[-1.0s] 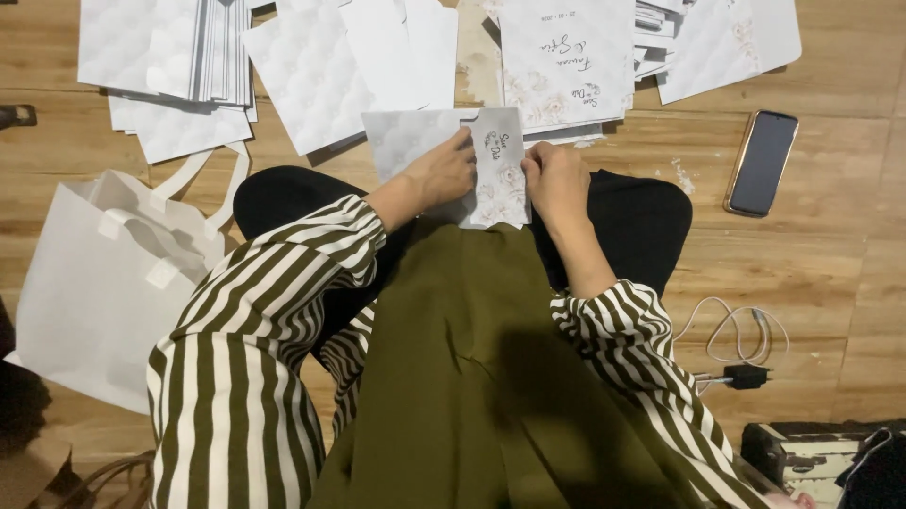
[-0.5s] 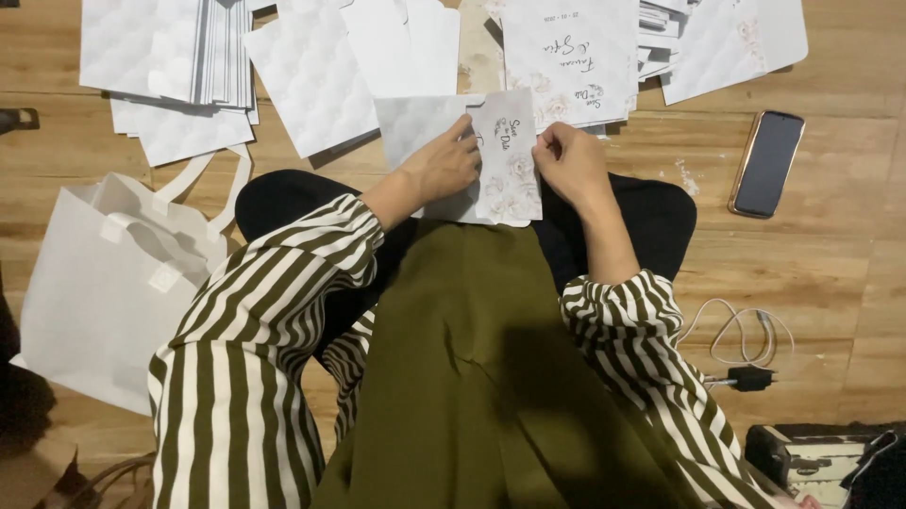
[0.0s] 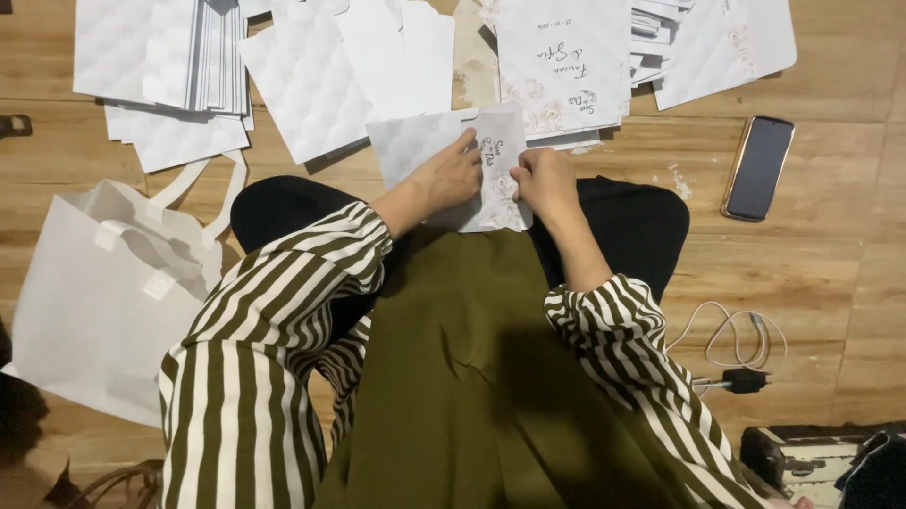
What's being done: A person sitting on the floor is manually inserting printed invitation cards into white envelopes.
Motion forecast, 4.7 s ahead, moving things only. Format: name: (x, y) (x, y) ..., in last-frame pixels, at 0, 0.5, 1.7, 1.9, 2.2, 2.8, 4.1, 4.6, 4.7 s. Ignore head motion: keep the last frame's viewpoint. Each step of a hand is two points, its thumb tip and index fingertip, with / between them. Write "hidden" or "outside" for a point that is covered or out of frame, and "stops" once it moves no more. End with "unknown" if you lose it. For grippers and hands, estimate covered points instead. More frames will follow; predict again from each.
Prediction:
white embossed envelope: (432, 163) (459, 166) (457, 108) (458, 108) (461, 118) (446, 157) stops
printed floral invitation card: (493, 170) (510, 172) (459, 78) (461, 78) (464, 95) (453, 142) stops
left hand: (465, 175)/(466, 175) (482, 173)/(486, 174) (389, 118)/(401, 113) (392, 122)/(402, 116) (397, 129)/(404, 125) (404, 118)/(401, 109) (410, 120)/(402, 103) (412, 117)/(400, 102) (419, 119)/(401, 106)
right hand: (515, 179)/(521, 183) (511, 177)/(514, 183) (530, 160)/(523, 159) (525, 161)/(520, 157) (517, 166)/(522, 154) (507, 156)/(521, 137) (496, 133)/(505, 135) stops

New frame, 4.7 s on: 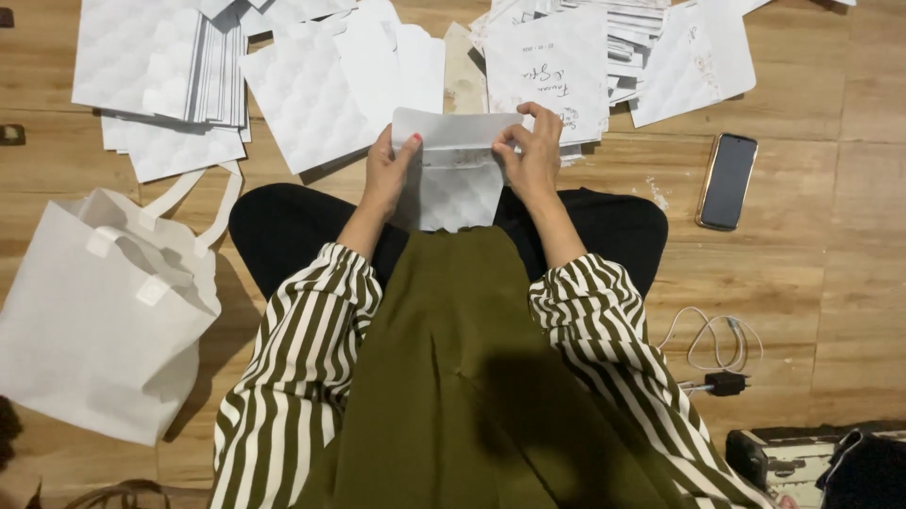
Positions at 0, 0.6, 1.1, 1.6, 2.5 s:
white embossed envelope: (453, 175) (453, 187) stops
printed floral invitation card: (456, 160) (454, 171) (437, 175) (440, 177) hidden
right hand: (492, 153)/(503, 153) (493, 153)/(506, 155) (449, 165)/(463, 159) (463, 160)/(463, 160) (472, 159)/(460, 163)

